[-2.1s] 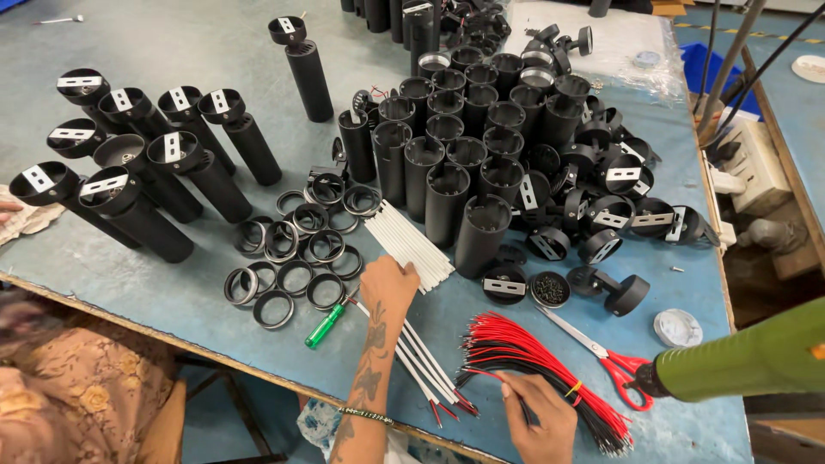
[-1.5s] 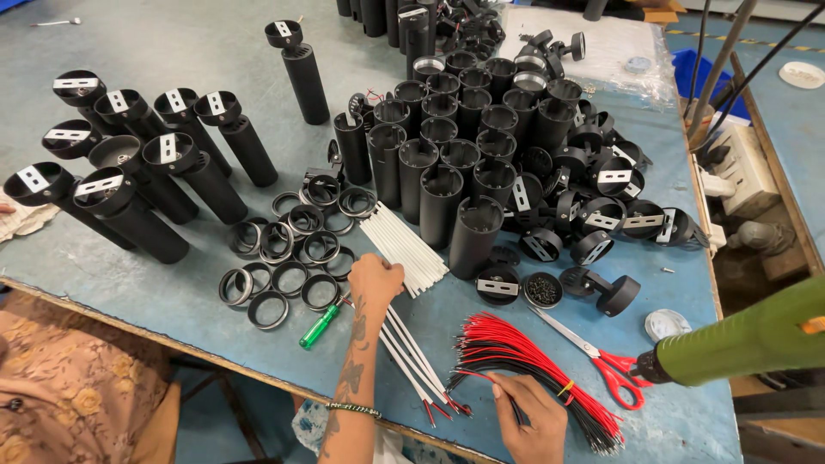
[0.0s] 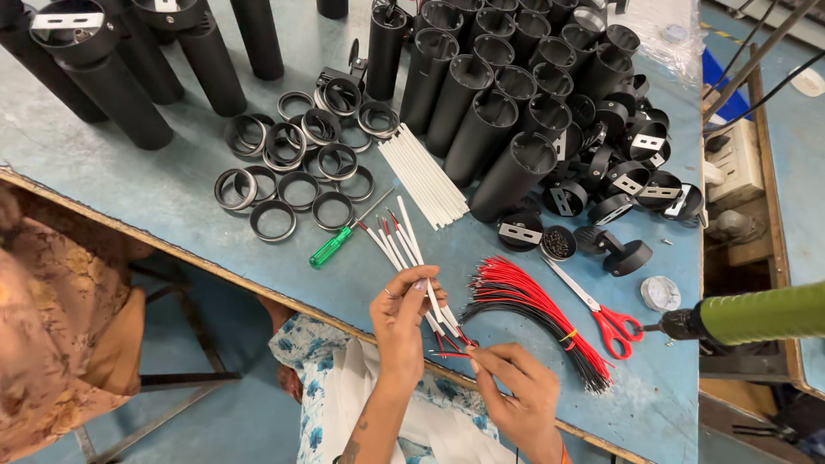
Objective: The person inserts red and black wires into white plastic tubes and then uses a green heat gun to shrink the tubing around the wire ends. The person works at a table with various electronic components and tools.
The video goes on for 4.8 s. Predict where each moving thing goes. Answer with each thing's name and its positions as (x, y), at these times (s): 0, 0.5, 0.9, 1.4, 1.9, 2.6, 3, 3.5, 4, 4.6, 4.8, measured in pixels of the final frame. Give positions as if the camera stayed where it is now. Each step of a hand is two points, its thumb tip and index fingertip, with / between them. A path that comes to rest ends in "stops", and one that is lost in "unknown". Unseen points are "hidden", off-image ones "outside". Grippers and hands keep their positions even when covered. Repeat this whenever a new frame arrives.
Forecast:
white plastic tube: (420, 259) (444, 267) (429, 279) (407, 272) (405, 273) (413, 277) (415, 277) (397, 275) (428, 296) (416, 296) (390, 287)
red and black wire pair: (462, 356) (457, 363) (479, 357) (489, 348) (485, 349) (483, 341) (481, 338) (483, 335) (502, 347) (492, 343) (481, 341)
left hand: (423, 283)/(435, 273) (442, 291)/(456, 286) (436, 294)/(414, 252) (427, 299)/(425, 270) (426, 297)/(422, 271) (425, 296)/(430, 274) (427, 298)/(431, 276) (427, 301)/(421, 281) (470, 323)/(455, 306) (461, 318)/(444, 300) (446, 310)/(429, 294)
right hand: (475, 362)/(473, 350) (467, 370)/(462, 355) (492, 363)/(497, 357) (498, 358)/(507, 352) (497, 361)/(503, 354) (496, 349)/(501, 340) (497, 349)/(497, 336) (498, 349)/(502, 338) (493, 349)/(518, 303) (491, 351)/(489, 336) (487, 356)/(487, 341)

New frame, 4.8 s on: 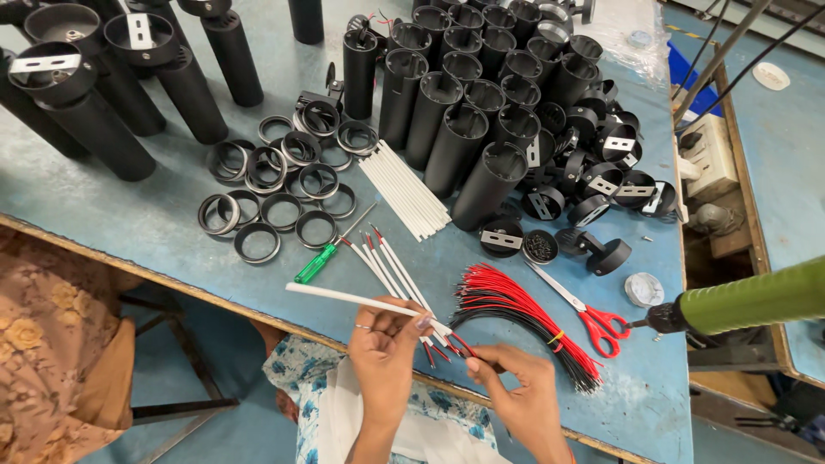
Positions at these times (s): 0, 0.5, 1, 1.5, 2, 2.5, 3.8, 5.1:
white plastic tube: (369, 302) (404, 307) (388, 311) (367, 309) (362, 310) (369, 309) (365, 310) (370, 324)
red and black wire pair: (463, 348) (486, 360) (470, 344) (461, 342) (456, 339) (462, 338) (458, 331) (466, 326)
left hand: (426, 320)/(409, 306) (446, 328)/(431, 312) (434, 325)/(418, 311) (419, 319)/(399, 305) (413, 319)/(395, 304) (418, 321)/(400, 307) (421, 320)/(402, 306) (435, 328)/(414, 315)
right hand: (470, 363)/(470, 348) (470, 359)/(469, 350) (473, 358)/(472, 343) (485, 353)/(468, 350) (480, 356)/(471, 344) (476, 352)/(478, 342) (481, 351)/(481, 336) (483, 334)/(486, 324)

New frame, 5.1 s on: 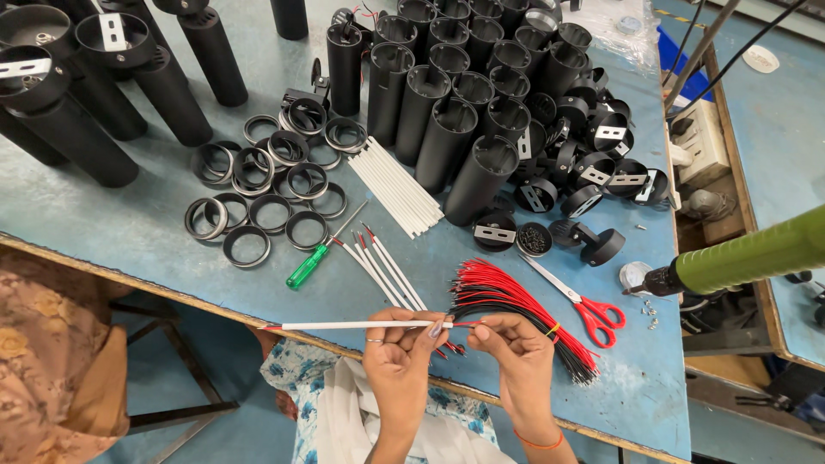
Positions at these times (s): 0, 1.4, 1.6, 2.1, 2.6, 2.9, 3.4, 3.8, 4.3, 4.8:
white plastic tube: (367, 325) (374, 311) (377, 300) (408, 290) (415, 284) stops
red and black wire pair: (464, 325) (458, 333) (455, 340) (446, 347) stops
left hand: (433, 327)/(412, 315) (432, 324)/(416, 310) (425, 319)/(419, 308) (429, 308)/(419, 309) (355, 299)/(354, 296) (357, 301)/(356, 300) (357, 303)/(355, 304) (361, 299)/(359, 298) (381, 259)/(370, 244) (383, 258)/(372, 246)
right hand: (482, 332)/(484, 322) (470, 346)/(471, 338) (470, 351)/(471, 345) (470, 349)/(472, 342) (467, 345)/(469, 341) (469, 346)/(471, 341) (463, 367)/(462, 352) (462, 370)/(463, 358) stops

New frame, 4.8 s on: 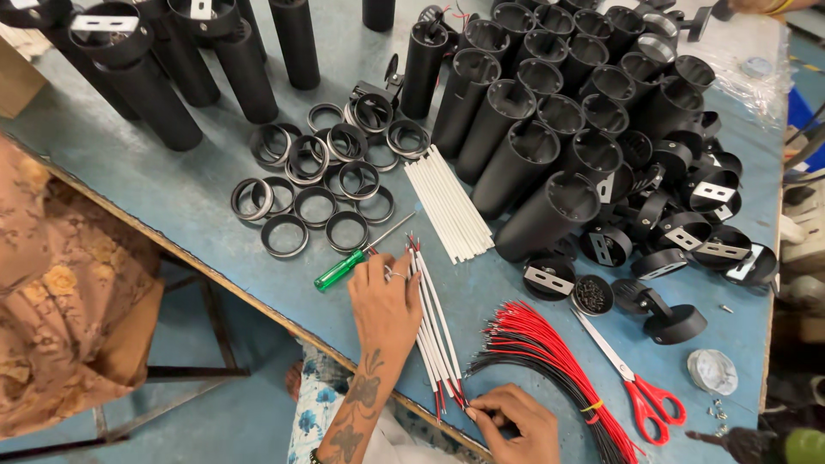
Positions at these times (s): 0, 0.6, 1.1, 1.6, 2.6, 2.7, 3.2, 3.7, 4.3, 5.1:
white plastic tube: (442, 316) (442, 316) (442, 316) (442, 316) (442, 316) (442, 316) (442, 316) (442, 316) (457, 281) (447, 276)
red and black wire pair: (463, 394) (463, 394) (463, 394) (463, 394) (463, 394) (463, 394) (463, 394) (463, 394) (502, 338) (486, 344)
left hand: (418, 275)/(409, 260) (414, 246)/(410, 225) (422, 243)/(414, 229) (425, 243)/(416, 231) (421, 238)/(415, 231) (421, 239)/(416, 231) (421, 240)/(415, 231) (414, 236)/(413, 222) (455, 316)/(464, 297) (449, 310)/(465, 304)
right hand: (473, 411)/(475, 403) (476, 408)/(478, 404) (476, 407)/(479, 401) (477, 400)/(480, 391) (482, 403)/(485, 388) (482, 402)/(484, 388) (478, 401)/(482, 390) (462, 385)/(468, 375) (506, 349)/(509, 349) (514, 349)/(505, 335)

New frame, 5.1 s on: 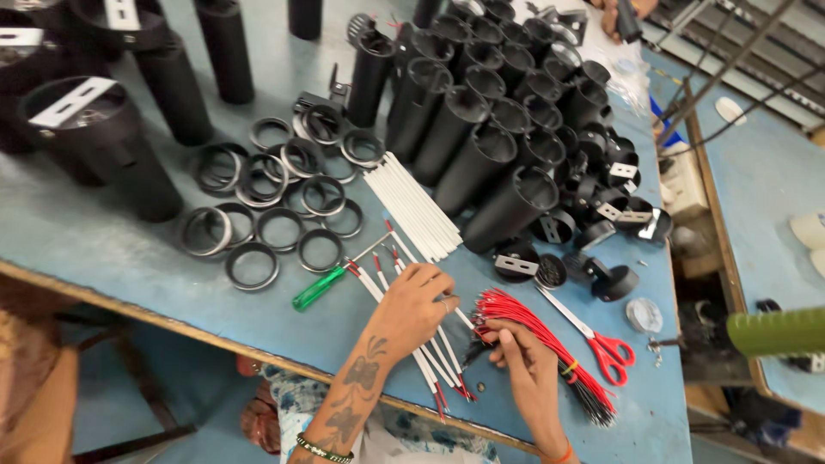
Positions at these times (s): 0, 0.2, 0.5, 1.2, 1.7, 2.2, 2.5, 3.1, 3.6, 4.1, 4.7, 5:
white plastic tube: (434, 280) (436, 282) (430, 290) (434, 300) stops
red and black wire pair: (481, 336) (479, 336) (474, 343) (467, 366) stops
left hand: (441, 312)/(454, 303) (442, 310)/(455, 302) (438, 320)/(459, 308) (411, 266)/(410, 255) (387, 265)/(382, 239) (367, 258)/(370, 233) (365, 252)/(372, 233) (390, 256)/(394, 238) (397, 263)/(400, 253) (380, 260)/(385, 249) (526, 283)/(540, 249) (537, 290)/(541, 254)
right hand: (500, 335)/(489, 325) (486, 343)/(486, 330) (477, 350)/(477, 340) (473, 366)/(476, 359) (465, 369)/(470, 353) (501, 327)/(507, 319) (554, 272)/(567, 253) (534, 309)/(558, 268) (545, 363)/(561, 338) (562, 363)/(567, 342) (586, 394)/(593, 384) (521, 407)/(526, 389)

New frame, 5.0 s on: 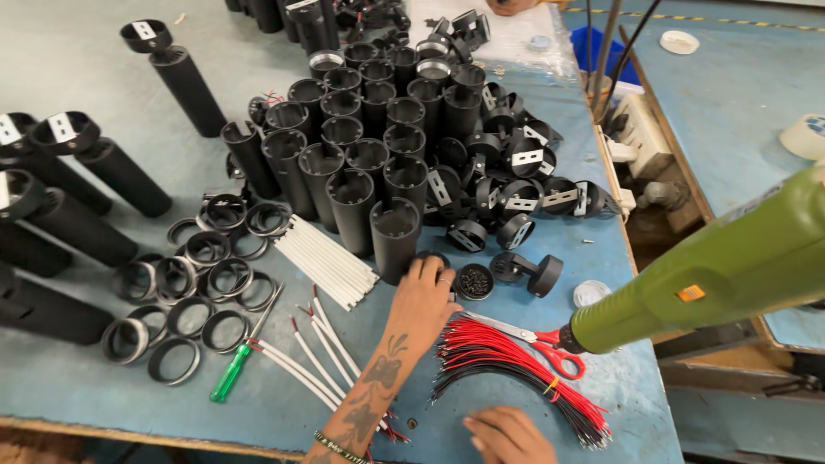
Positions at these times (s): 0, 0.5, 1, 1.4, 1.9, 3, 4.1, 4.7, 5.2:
black round lamp mount with metal bracket: (433, 273) (422, 364) (453, 388) (461, 384) (463, 375) (455, 379) (454, 380) (455, 383) (463, 382)
green hanging power tool: (709, 273) (709, 273) (676, 308) (676, 275) (640, 314) (517, 359) (493, 372) (553, 388) (600, 394)
bundle of red and black wires: (518, 363) (530, 359) (521, 341) stops
left hand: (459, 309)/(450, 273) (456, 387)/(424, 358) (481, 410)/(453, 385) (488, 400)/(459, 374) (478, 399)/(468, 367) (486, 407)/(472, 380) (487, 407)/(472, 382) (488, 408)/(473, 382) (468, 410)/(452, 367)
right hand: (478, 436)/(473, 416) (485, 378)/(479, 343) (636, 386)/(656, 316) (687, 331)/(647, 222) (691, 379)/(632, 262) (627, 436)/(549, 348) (594, 423)/(536, 345) (685, 443)/(599, 347) (683, 440)/(631, 336)

